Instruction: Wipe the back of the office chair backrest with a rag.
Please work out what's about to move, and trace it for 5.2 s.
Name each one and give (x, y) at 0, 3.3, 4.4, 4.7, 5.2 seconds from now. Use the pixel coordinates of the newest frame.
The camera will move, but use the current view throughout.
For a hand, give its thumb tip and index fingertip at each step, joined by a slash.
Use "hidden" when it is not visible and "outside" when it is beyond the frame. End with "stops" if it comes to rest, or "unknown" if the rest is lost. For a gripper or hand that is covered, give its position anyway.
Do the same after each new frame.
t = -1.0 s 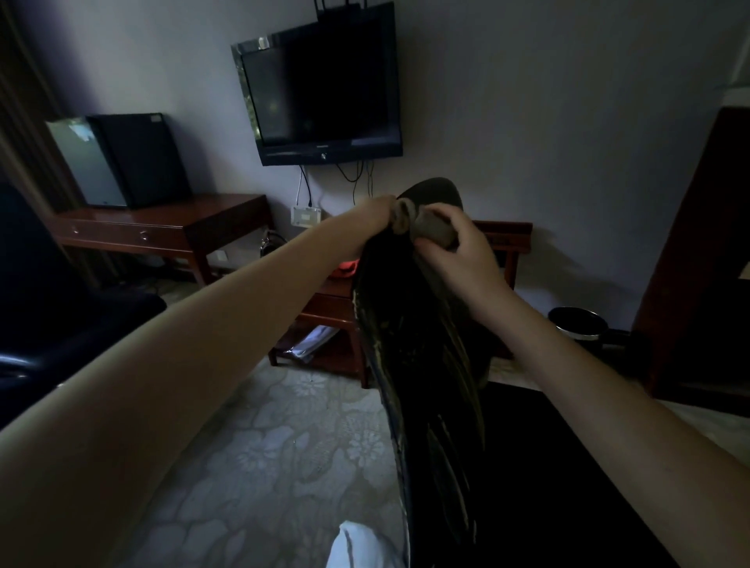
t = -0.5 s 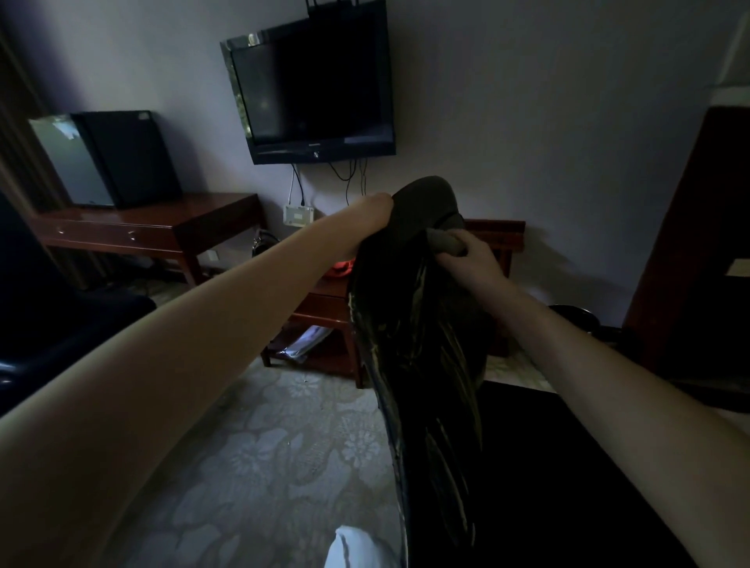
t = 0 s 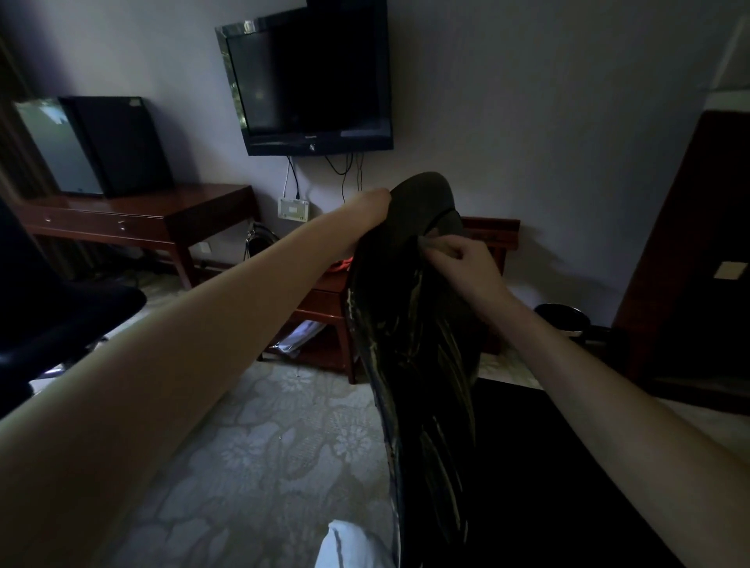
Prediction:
grey-brown rag: (436, 239) (478, 281) (428, 300) (458, 325) (427, 302)
worn black office chair: (443, 401) (457, 391) (455, 381) stops
left hand: (388, 212)/(385, 209) (416, 243)/(419, 259) (409, 235)/(410, 256) (417, 239)/(416, 259) (411, 238)/(411, 253)
right hand: (422, 244)/(416, 245) (469, 283)/(469, 270) (419, 317)/(423, 293) (446, 335)/(451, 311) (417, 315)/(422, 289)

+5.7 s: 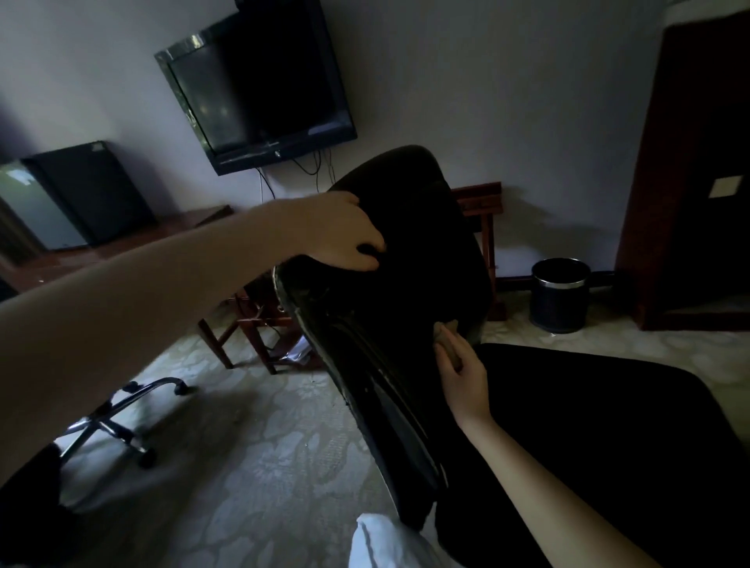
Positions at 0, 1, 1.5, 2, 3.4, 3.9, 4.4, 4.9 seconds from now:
grey-brown rag: (445, 338) (453, 371) (437, 351) (449, 372) (494, 319) (460, 393) hidden hidden
worn black office chair: (436, 368) (449, 362) (451, 363) (467, 351) (467, 332) (467, 331) (467, 330) (467, 336)
left hand: (385, 260)/(389, 253) (420, 355)/(433, 315) (424, 352)/(437, 311) (435, 346)/(446, 309) (485, 315)/(513, 302) (460, 389)/(469, 389) (470, 378)/(484, 376) (441, 409)/(464, 397)
right hand: (435, 349)/(434, 324) (442, 376)/(444, 355) (427, 356)/(427, 334) (433, 385)/(442, 363) (427, 393)/(445, 371) unknown

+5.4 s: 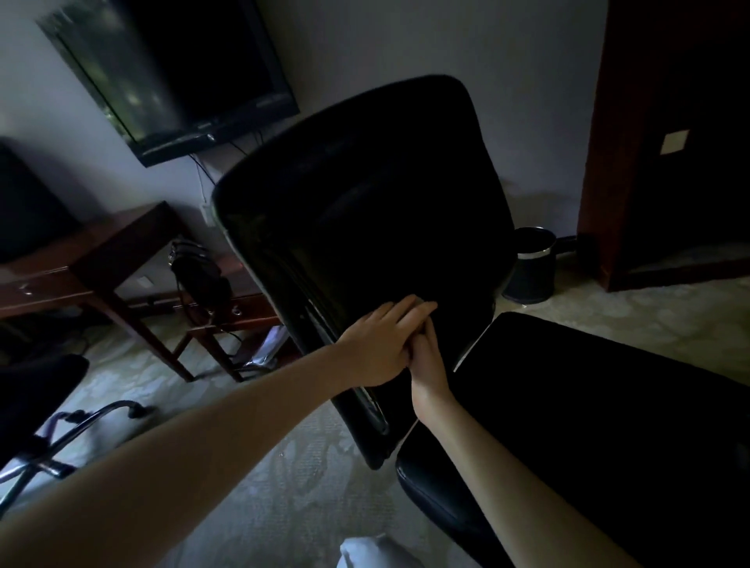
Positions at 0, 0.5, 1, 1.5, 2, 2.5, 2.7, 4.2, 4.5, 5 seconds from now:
grey-brown rag: hidden (389, 313) (315, 281) (329, 345) (398, 408) (376, 460) (416, 481) (453, 502) (413, 458) (460, 498)
worn black office chair: (436, 334) (430, 337) (428, 344) (418, 392) (455, 479) (444, 490) (438, 488) (432, 470) (433, 470) (428, 479)
left hand: (410, 339)/(434, 293) (317, 214)/(320, 165) (290, 214)/(256, 148) (271, 248)/(210, 173) (279, 289)/(194, 201) (288, 284)/(191, 203) (283, 285)/(189, 203) (335, 492)/(323, 389) (335, 483)/(320, 394) (325, 485)/(321, 391)
right hand: (408, 328)/(418, 300) (371, 306)/(411, 294) (307, 294)/(306, 256) (335, 372)/(304, 322) (375, 411)/(359, 389) (368, 472)/(353, 435) (408, 489)/(399, 468) (438, 508)/(425, 486) (400, 469)/(383, 427) (447, 492)/(435, 474)

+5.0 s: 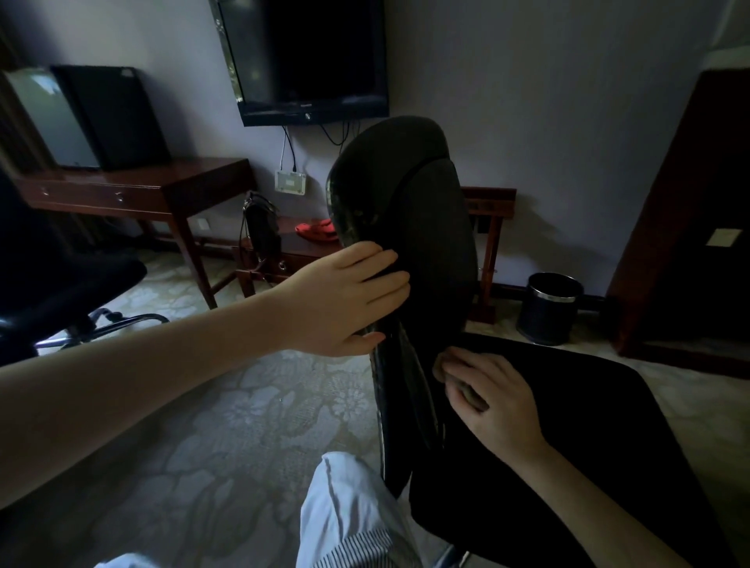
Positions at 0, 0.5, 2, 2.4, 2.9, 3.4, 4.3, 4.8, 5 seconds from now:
grey-brown rag: (457, 379) (412, 340) (438, 354) (457, 433) (437, 386) (423, 375) (424, 402) (389, 376) (389, 362)
left hand: (385, 321)/(393, 275) (379, 319)/(390, 279) (365, 360)/(405, 322) (368, 358)/(402, 318) (375, 349)/(400, 314) (379, 349)/(399, 313) (422, 434)/(417, 396) (413, 376)/(393, 365) (415, 366)/(386, 344)
right hand: (449, 374)/(444, 361) (403, 354)/(400, 346) (435, 355)/(435, 342) (454, 433)/(449, 429) (431, 386)/(432, 377) (421, 381)/(420, 370) (423, 375)/(421, 369) (415, 355)/(426, 321) (402, 335)/(415, 294)

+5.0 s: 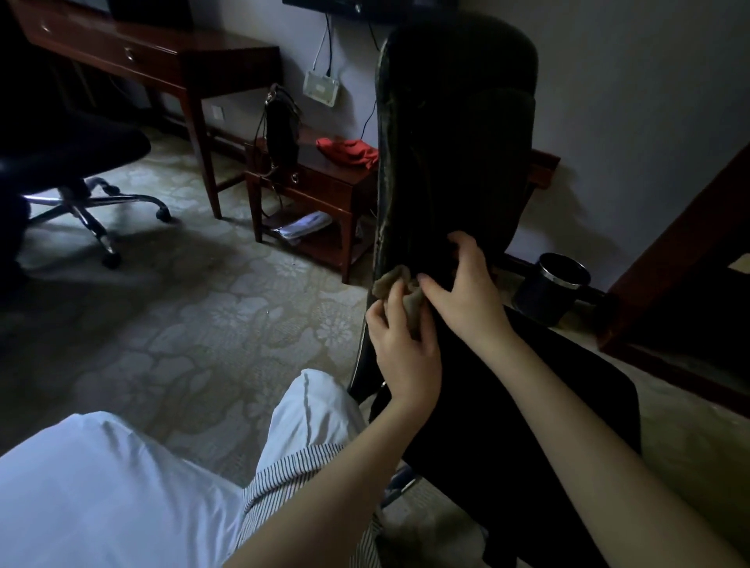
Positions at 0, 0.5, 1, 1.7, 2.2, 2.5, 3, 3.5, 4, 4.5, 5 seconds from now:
grey-brown rag: (400, 295) (392, 340) (389, 359) (405, 332) (397, 350) (394, 324) (376, 274) (373, 301) (348, 206) (392, 54) (422, 70)
worn black office chair: (459, 290) (461, 286) (465, 269) (467, 263) (466, 257) (470, 255) (473, 265) (475, 281) (468, 295) (462, 280) (463, 274)
left hand: (426, 305)/(401, 276) (403, 349)/(389, 324) (390, 369)/(395, 357) (416, 347)/(394, 321) (392, 347)/(398, 346) (396, 320)/(401, 317) (365, 254)/(378, 254) (367, 278)/(374, 269) (362, 208)/(362, 196) (394, 80)/(406, 38) (418, 93)/(428, 63)
right hand: (419, 271)/(445, 232) (418, 259)/(439, 222) (416, 250)/(435, 217) (413, 239)/(437, 206) (407, 271)/(437, 209) (412, 272)/(437, 208) (407, 275)/(434, 216) (407, 266)/(435, 227) (390, 228)/(442, 175) (391, 233)/(436, 172) (407, 238)/(441, 182)

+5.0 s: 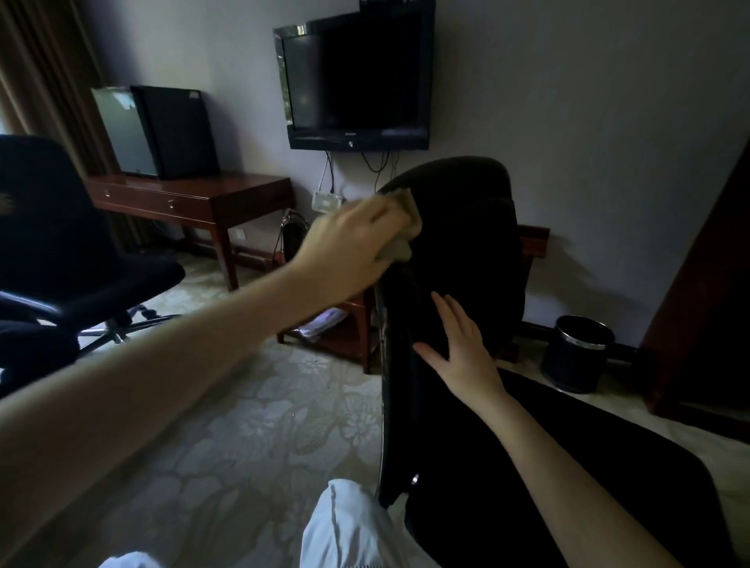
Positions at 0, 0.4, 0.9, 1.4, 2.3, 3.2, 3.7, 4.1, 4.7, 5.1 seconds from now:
grey-brown rag: (398, 225) (419, 234) (393, 361) (396, 310) (380, 346) (398, 368) (403, 329) (400, 382) (357, 379) (387, 383)
left hand: (398, 241)/(402, 219) (417, 233)/(418, 218) (384, 359)/(399, 347) (388, 320)/(400, 292) (419, 367)/(428, 351) (397, 376)/(401, 354) (398, 333)/(402, 314) (392, 387)/(399, 363) (358, 367)/(348, 355) (394, 383)/(375, 359)
right hand: (412, 342)/(433, 290) (415, 339)/(433, 291) (417, 339)/(434, 289) (418, 343)/(432, 291) (414, 362)/(438, 300) (422, 364)/(438, 305) (423, 367)/(437, 307) (421, 362)/(437, 305) (418, 363)/(384, 322) (408, 363)/(386, 347)

